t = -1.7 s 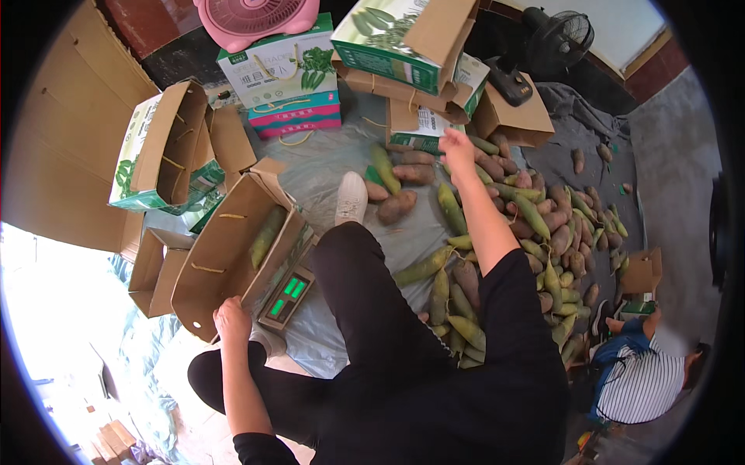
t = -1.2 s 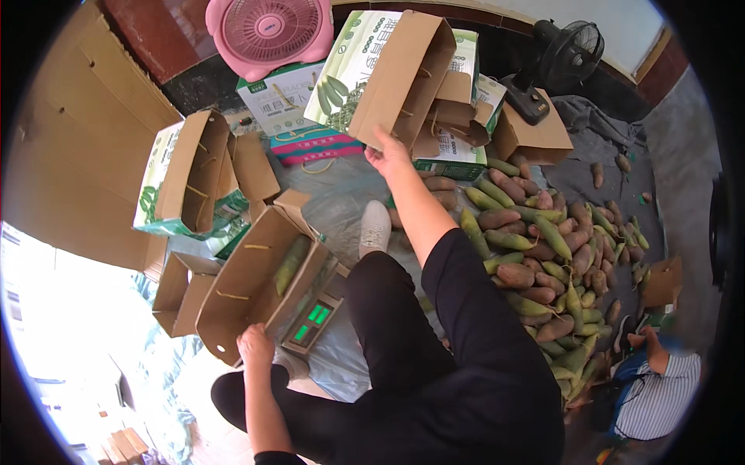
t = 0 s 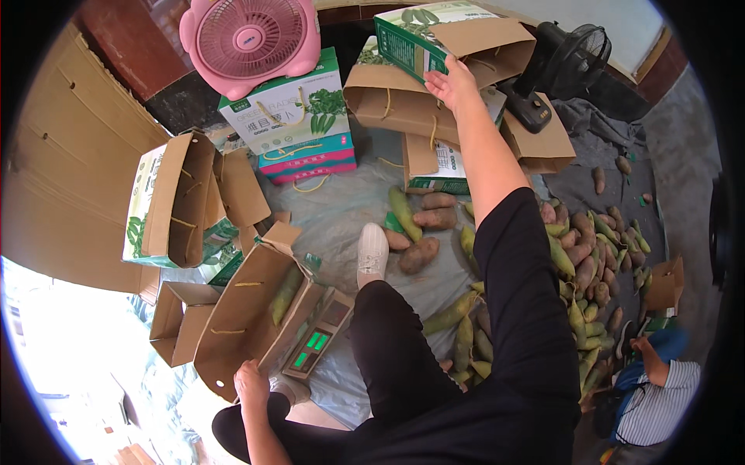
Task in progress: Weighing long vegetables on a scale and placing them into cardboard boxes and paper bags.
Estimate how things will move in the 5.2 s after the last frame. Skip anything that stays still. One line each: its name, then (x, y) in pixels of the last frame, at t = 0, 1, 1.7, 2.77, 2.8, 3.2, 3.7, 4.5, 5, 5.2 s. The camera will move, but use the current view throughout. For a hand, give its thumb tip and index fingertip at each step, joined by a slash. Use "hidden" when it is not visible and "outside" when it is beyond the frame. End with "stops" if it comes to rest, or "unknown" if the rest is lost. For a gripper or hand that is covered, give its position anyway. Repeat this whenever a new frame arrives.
green and white printed carton: (454, 44) hidden hidden (358, 250) stops
green radish: hidden (485, 350) (485, 350) (493, 384) (493, 383) (499, 361) (382, 274) (283, 338) hidden hidden
left hand: (264, 372)/(260, 367) (264, 370)/(257, 360) (241, 380)/(233, 361) (248, 390)/(244, 381) (248, 389)/(244, 381) (245, 387)/(250, 379) (246, 387)/(248, 379) (243, 389)/(244, 380) (240, 388)/(241, 378) (236, 392)/(237, 383)
right hand: (448, 55)/(446, 59) (457, 272)/(456, 265) (479, 351)/(482, 345) (474, 360)/(479, 355) (475, 359)/(479, 355) (497, 332)/(500, 334) (430, 228)/(422, 226) (263, 300)/(256, 288) (455, 289)/(456, 287) (464, 307)/(465, 303)

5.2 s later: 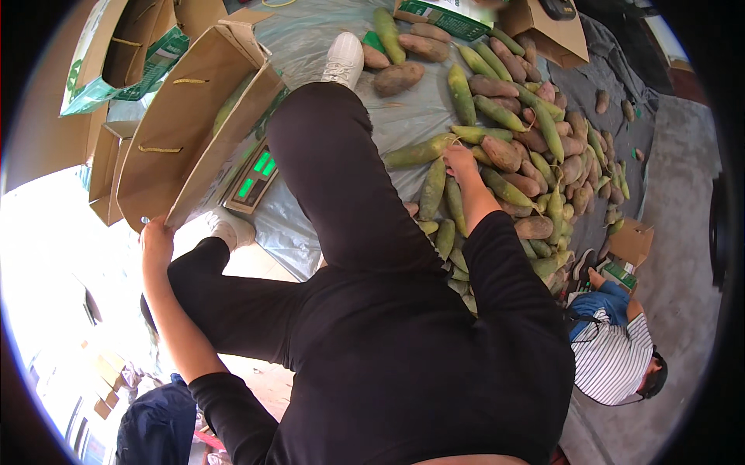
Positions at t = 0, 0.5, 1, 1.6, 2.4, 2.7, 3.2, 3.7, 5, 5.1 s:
open cardboard box with yellow rope handles: (196, 128) (200, 124) (199, 126) (194, 133) (194, 139) (199, 125) (217, 113) (196, 126) (194, 134) (194, 137)
green radish: (432, 188) (436, 188) (438, 182) (356, 7) (230, 120) stops
long green radish: (417, 152) (417, 152) (417, 152) (417, 152) (417, 152) (417, 152) (417, 152) (419, 150) (225, 11) (203, 56)
left hand: (169, 230)/(171, 218) (171, 226)/(172, 220) (182, 221)/(182, 214) (183, 215)/(181, 214) (180, 218)/(178, 216) (178, 215)/(177, 214) (187, 205)/(186, 201) (176, 224)/(175, 215) (188, 214)/(186, 208) (188, 214)/(186, 208)
right hand: (442, 151)/(444, 148) (449, 142)/(451, 140) (453, 140)/(453, 133) outside (166, 78)/(164, 74) (347, 23)/(343, 19) (447, 159)/(447, 158) (424, 148)/(429, 155) (204, 31)/(216, 12) (175, 72)/(186, 59)

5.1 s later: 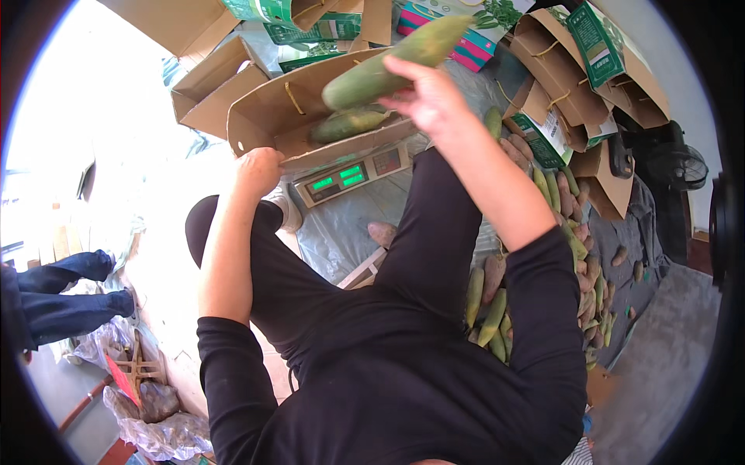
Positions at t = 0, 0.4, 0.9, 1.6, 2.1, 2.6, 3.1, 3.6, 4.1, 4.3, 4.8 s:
long green radish: (396, 64) (315, 121) stops
reddish-brown root vegetable: hidden hidden hidden hidden hidden (478, 206) (422, 54) (311, 141) (322, 138) stops
left hand: (280, 171)/(279, 165) (278, 167)/(282, 164) (276, 168)/(273, 167) (276, 170)/(272, 169) (275, 171)/(272, 169) (279, 169)/(276, 167) (284, 170)/(279, 169) (285, 168)/(282, 166) (286, 164)/(280, 154) (282, 152)/(275, 150) (270, 149)/(258, 144)
right hand: (389, 61)/(391, 57) (311, 100)/(314, 101) (486, 153)/(485, 147) (407, 242)/(410, 228) (420, 244)/(422, 235) (481, 215)/(482, 214) (440, 84)/(441, 54) (321, 137)/(313, 107) (484, 118)/(479, 100) (502, 182)/(502, 173) (477, 277)/(476, 276)

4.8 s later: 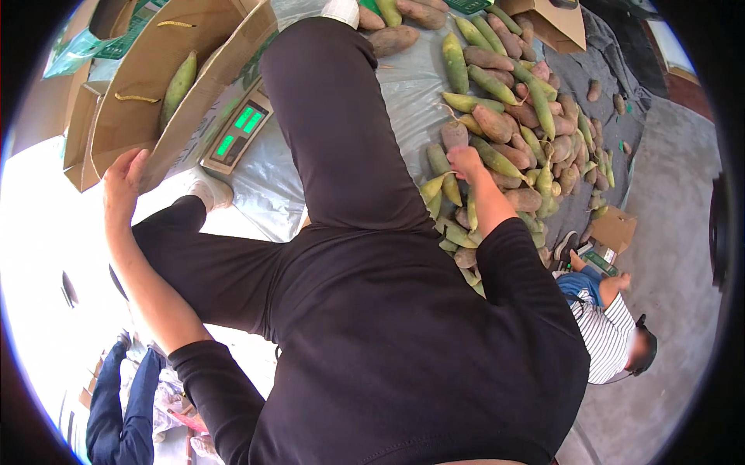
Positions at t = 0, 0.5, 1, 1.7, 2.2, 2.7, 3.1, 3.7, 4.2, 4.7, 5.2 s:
open cardboard box with yellow rope handles: (180, 87) (190, 86) (197, 60) (177, 77) (187, 81) (193, 84) (193, 83) (192, 86) (189, 78) (183, 76) (181, 80)
short green radish: (431, 191) (436, 195) (412, 126) outside (229, 29) stops
long green radish: (441, 166) (441, 166) (441, 166) (441, 166) (441, 166) (441, 166) (448, 168) (443, 178) (441, 142) (436, 94) outside
left hand: (144, 152)/(137, 153) (154, 144)/(148, 143) (170, 122)/(160, 123) (159, 141)/(148, 141) (154, 145)/(148, 141) (152, 144)/(144, 139) (144, 142)/(137, 137) (144, 138)/(137, 135) (151, 138)/(142, 137) (154, 147)/(144, 141) (153, 149)/(143, 142)
right hand: (449, 157)/(447, 156) (432, 182)/(440, 186) (437, 178)/(440, 172) outside outside (440, 121)/(444, 113) (447, 172)/(455, 159) (438, 166)/(435, 148) (434, 169)/(433, 158) (447, 92)/(462, 76) outside

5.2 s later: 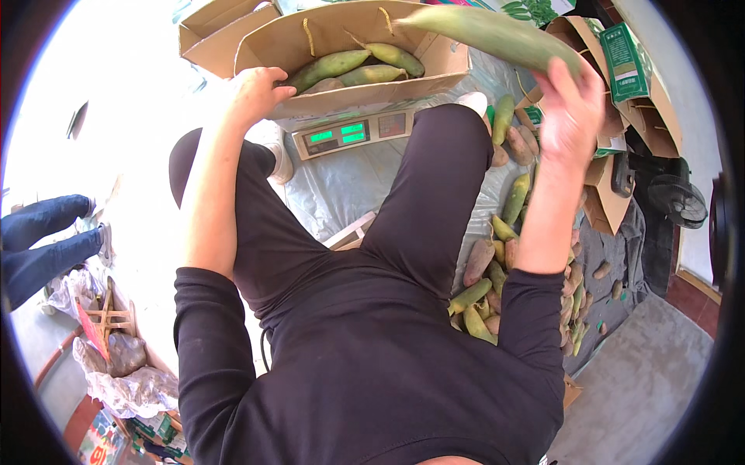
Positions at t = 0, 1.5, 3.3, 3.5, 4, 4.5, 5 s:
long green radish: (495, 37) (328, 68) stops
green radish: (507, 287) (507, 287) (515, 246) (534, 180) (405, 45) (408, 74) (408, 74)
left hand: (285, 90)/(278, 76) (282, 85)/(281, 72) (289, 91)/(286, 78) (285, 92)/(283, 83) (282, 92)/(279, 80) (280, 72)/(276, 58) (252, 50)/(239, 32)
right hand: (557, 63)/(571, 53) (428, 244)/(429, 241) (525, 260)/(530, 264) (552, 209)/(552, 205) (458, 36)/(452, 27) (471, 31)/(469, 24) (465, 39)/(474, 33)

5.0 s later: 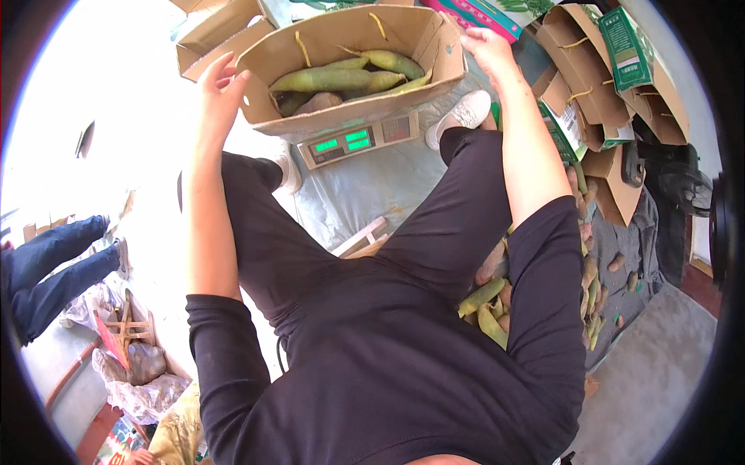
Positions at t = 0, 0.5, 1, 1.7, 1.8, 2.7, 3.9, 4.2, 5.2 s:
open cardboard box with yellow rope handles: (352, 73) (347, 66) (339, 65) (225, 95) (203, 123) (243, 268) (231, 280) (229, 290) hidden
left hand: (245, 72)/(231, 54) (257, 97)/(246, 108) (255, 108)/(243, 114) (169, 159)/(171, 164) (155, 193)/(160, 196) (208, 319)/(202, 320) (271, 231)/(265, 225) (274, 250)/(271, 248) (251, 121)/(253, 107)
right hand: (459, 38)/(468, 31) (452, 50)/(456, 55) (443, 49)/(451, 57) (325, 31)/(347, 34) (282, 48)/(302, 48) (224, 189)/(229, 182) (421, 89)/(421, 81) (419, 92)/(419, 83) outside

